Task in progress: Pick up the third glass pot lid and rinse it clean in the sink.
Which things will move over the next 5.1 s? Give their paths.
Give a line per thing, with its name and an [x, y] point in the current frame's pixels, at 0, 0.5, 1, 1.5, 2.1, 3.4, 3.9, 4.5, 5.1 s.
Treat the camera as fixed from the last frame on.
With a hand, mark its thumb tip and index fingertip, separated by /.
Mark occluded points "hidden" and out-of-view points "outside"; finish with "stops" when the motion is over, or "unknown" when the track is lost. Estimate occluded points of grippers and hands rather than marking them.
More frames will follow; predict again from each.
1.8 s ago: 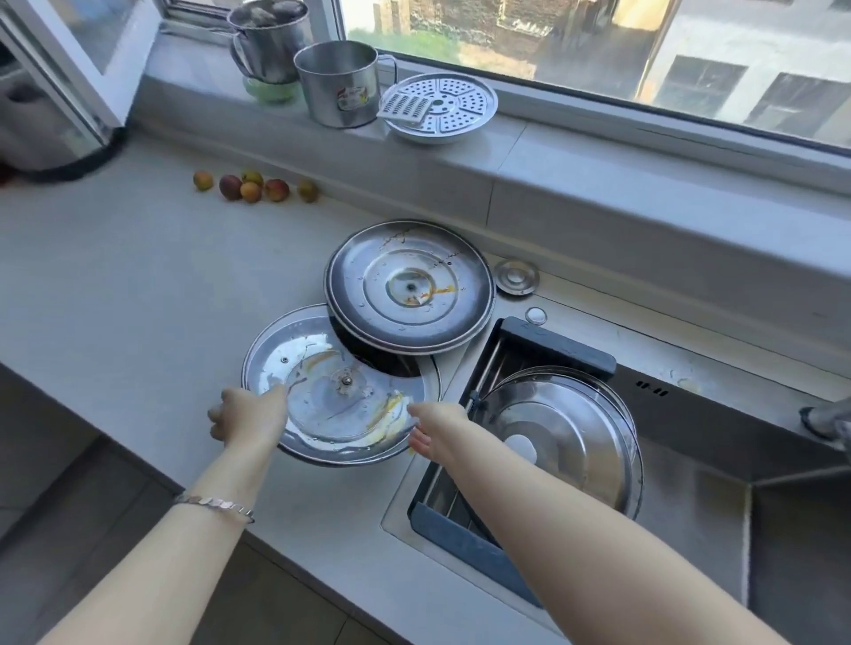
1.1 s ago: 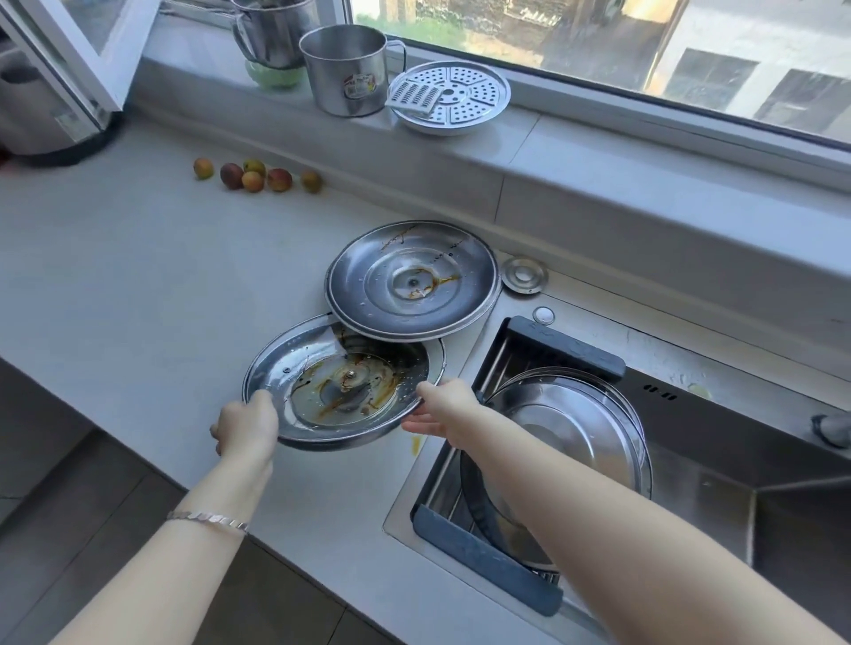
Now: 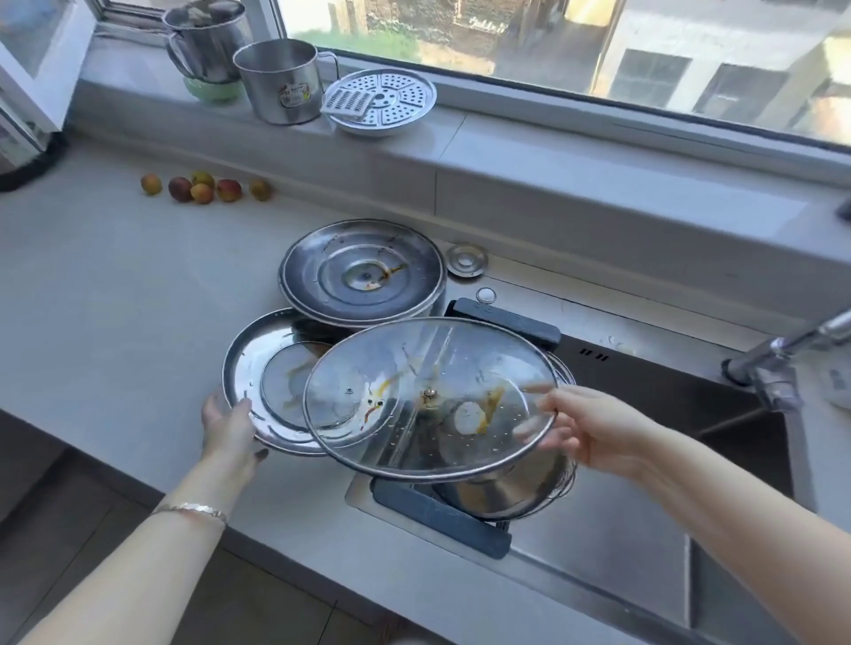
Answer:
glass pot lid with metal knob: [429, 398] [585, 414] [674, 461] [678, 417] [689, 412] [717, 436] [744, 450] [755, 474] [751, 485]
left hand: [249, 400]/[221, 387] [488, 388]/[508, 417] [572, 396]/[604, 431] [594, 346]/[614, 382] [606, 341]/[623, 376] [621, 360]/[640, 399] [641, 368]/[662, 411] [644, 378]/[661, 425] [639, 386]/[662, 434]
right hand: [531, 413]/[516, 397] [694, 469]/[676, 428] [790, 499]/[755, 507] [771, 380]/[752, 403] [767, 406]/[741, 411] [728, 458]/[695, 400] [704, 415]/[713, 371] [683, 408]/[688, 357] [671, 396]/[697, 353]

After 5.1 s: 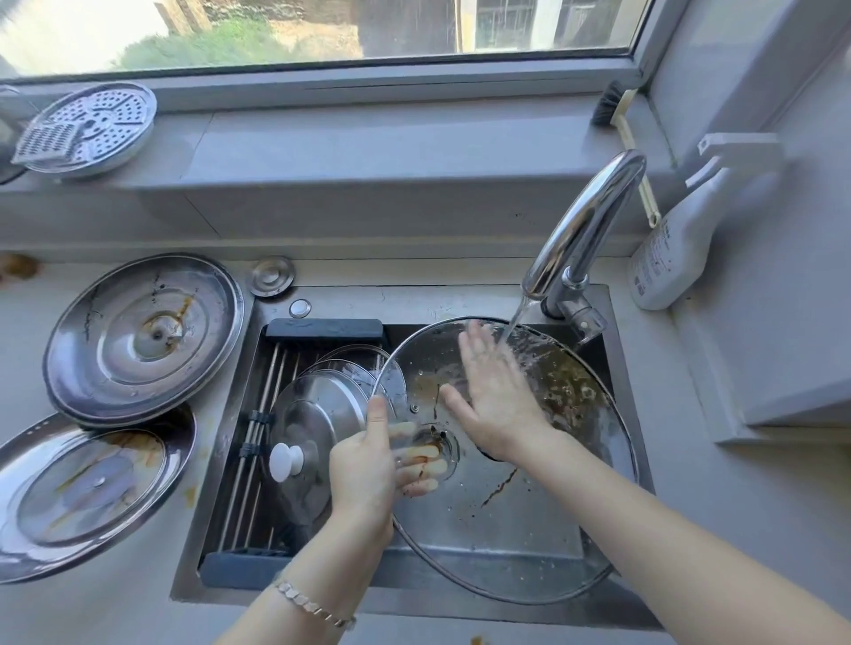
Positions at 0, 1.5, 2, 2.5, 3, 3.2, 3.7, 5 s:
glass pot lid with metal knob: [505, 457] [452, 391] [444, 383] [471, 437] [556, 459] [542, 429] [487, 445] [478, 455]
left hand: [381, 390]/[421, 431] [333, 370]/[380, 396] [331, 362]/[372, 389] [360, 392]/[394, 429] [486, 442]/[455, 415] [600, 531]/[561, 461] [439, 387]/[467, 419] [423, 387]/[456, 425]
right hand: [443, 377]/[463, 322] [417, 490]/[401, 422] [486, 427]/[510, 370] [547, 432]/[578, 400] [635, 426]/[630, 417] [605, 404]/[595, 409] [542, 349]/[528, 352] [460, 332]/[485, 305]

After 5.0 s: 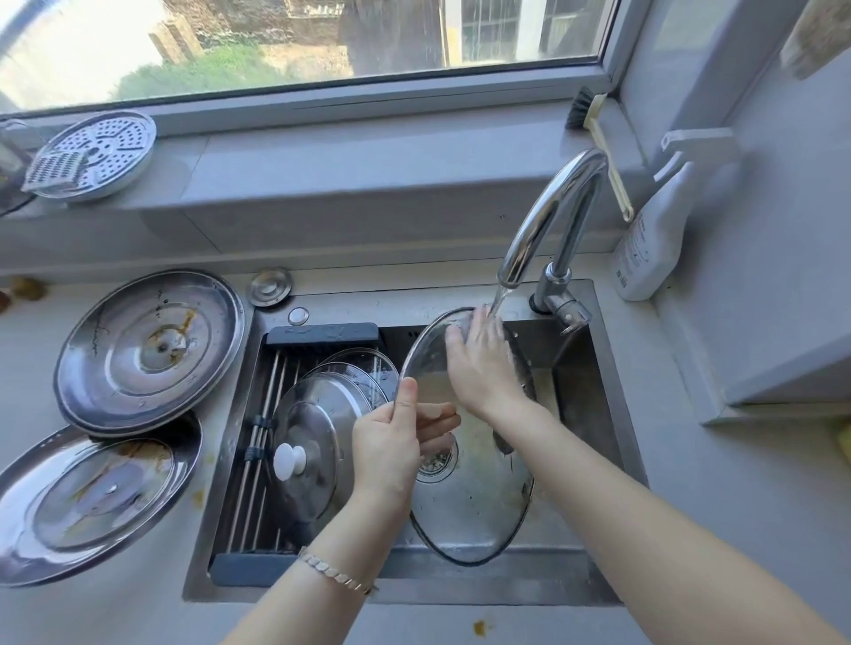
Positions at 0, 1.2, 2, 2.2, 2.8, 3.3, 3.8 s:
glass pot lid with metal knob: [468, 439] [429, 367] [412, 383] [417, 387] [478, 436] [454, 404] [524, 439]
left hand: [414, 378]/[446, 411] [341, 336]/[384, 358] [314, 370]/[363, 381] [313, 374]/[361, 387] [387, 381]/[426, 404] [364, 356]/[403, 387] [412, 442]/[442, 464]
right hand: [447, 326]/[472, 301] [413, 438]/[409, 379] [461, 389]/[500, 363] [458, 410]/[495, 376] [399, 377]/[378, 336] [552, 387]/[536, 399] [585, 345]/[582, 363]

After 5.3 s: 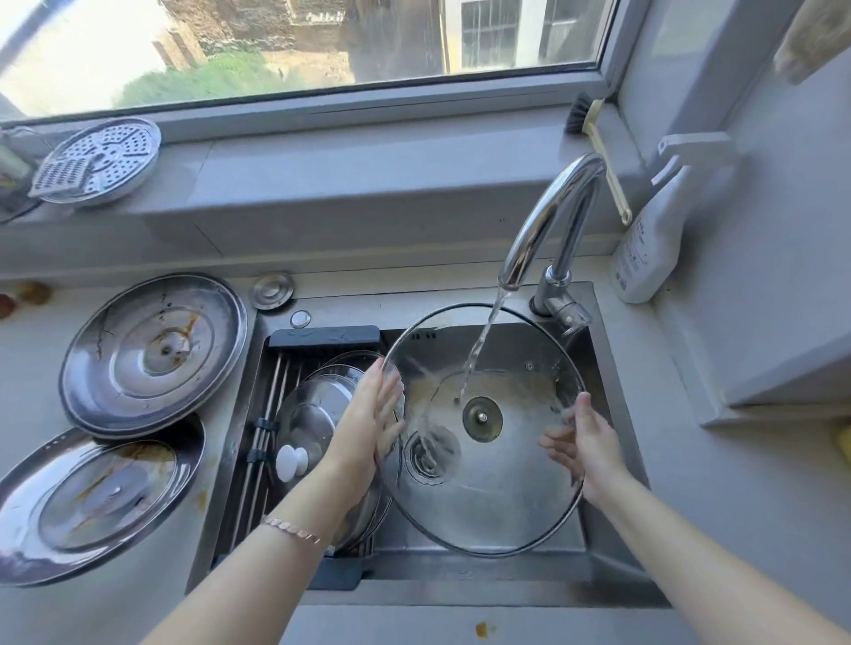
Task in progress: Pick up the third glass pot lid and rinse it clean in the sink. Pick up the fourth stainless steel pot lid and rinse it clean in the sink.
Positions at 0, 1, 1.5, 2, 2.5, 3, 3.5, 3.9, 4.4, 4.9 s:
glass pot lid with metal knob: [483, 427] [461, 420] [454, 425] [477, 405] [516, 408] [496, 403] [367, 382] [327, 413] [334, 425] [307, 430]
left hand: [382, 364]/[389, 347] [401, 385]/[406, 371] [412, 376]/[416, 373] [468, 356]/[447, 353] [455, 427]/[451, 435] [467, 427]/[424, 440] [339, 389]/[288, 390] [306, 408]/[269, 401] [296, 426]/[277, 414] [182, 430]/[174, 410]
right hand: [582, 391]/[563, 414] [553, 362]/[558, 351] [518, 366]/[516, 355] [480, 413]/[471, 409] [522, 367]/[517, 361] [493, 359]/[493, 349] [399, 349]/[402, 334] [344, 381]/[350, 368] [355, 396]/[384, 384] [277, 404]/[286, 376]

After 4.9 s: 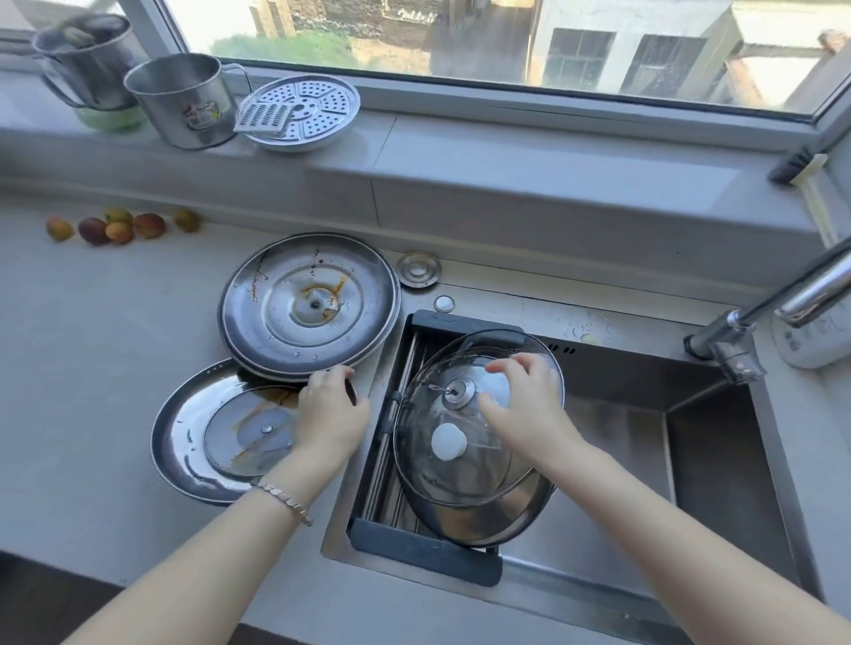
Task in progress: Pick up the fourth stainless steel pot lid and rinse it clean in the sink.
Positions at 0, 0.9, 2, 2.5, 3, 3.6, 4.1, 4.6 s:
stainless steel pot lid with glass center and black knob: [246, 431] [330, 466] [622, 438] [623, 415] [639, 412] [670, 416] [673, 421] [689, 433]
chrome faucet handle: [738, 362] [738, 362] [738, 362] [747, 363] [758, 367] [815, 364] stops
left hand: [362, 389]/[349, 366] [392, 500]/[395, 494] [555, 374]/[559, 415] [562, 348]/[579, 390] [583, 342]/[587, 382] [608, 340]/[622, 387] [602, 355]/[614, 409] [612, 359]/[621, 410]
right hand: [482, 387]/[483, 360] [478, 421]/[477, 461] [775, 387]/[749, 408] [735, 369]/[726, 376] [739, 381]/[721, 395] [660, 432]/[643, 370] [718, 441]/[671, 376] [675, 464]/[642, 385]

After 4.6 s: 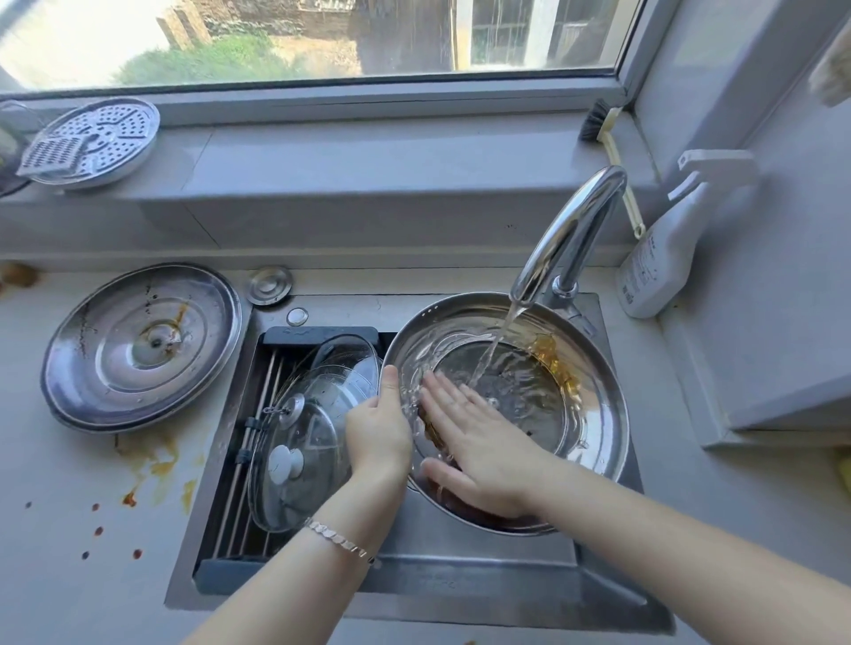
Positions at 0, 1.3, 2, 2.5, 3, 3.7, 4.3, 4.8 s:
stainless steel pot lid with glass center and black knob: [504, 411] [453, 380] [483, 462] [511, 425] [501, 408] [449, 381] [509, 446] [526, 492]
left hand: [388, 359]/[405, 408] [405, 320]/[396, 365] [427, 359]/[413, 388] [394, 341]/[396, 399] [384, 342]/[390, 401] [345, 323]/[350, 387] [421, 408]/[430, 437] [517, 462]/[489, 492]
right hand: [424, 461]/[420, 380] [491, 447]/[484, 460] [485, 401]/[515, 377] [409, 411]/[417, 347] [397, 450]/[382, 392] [452, 529]/[437, 488] [476, 544]/[496, 505] [551, 465]/[499, 446]

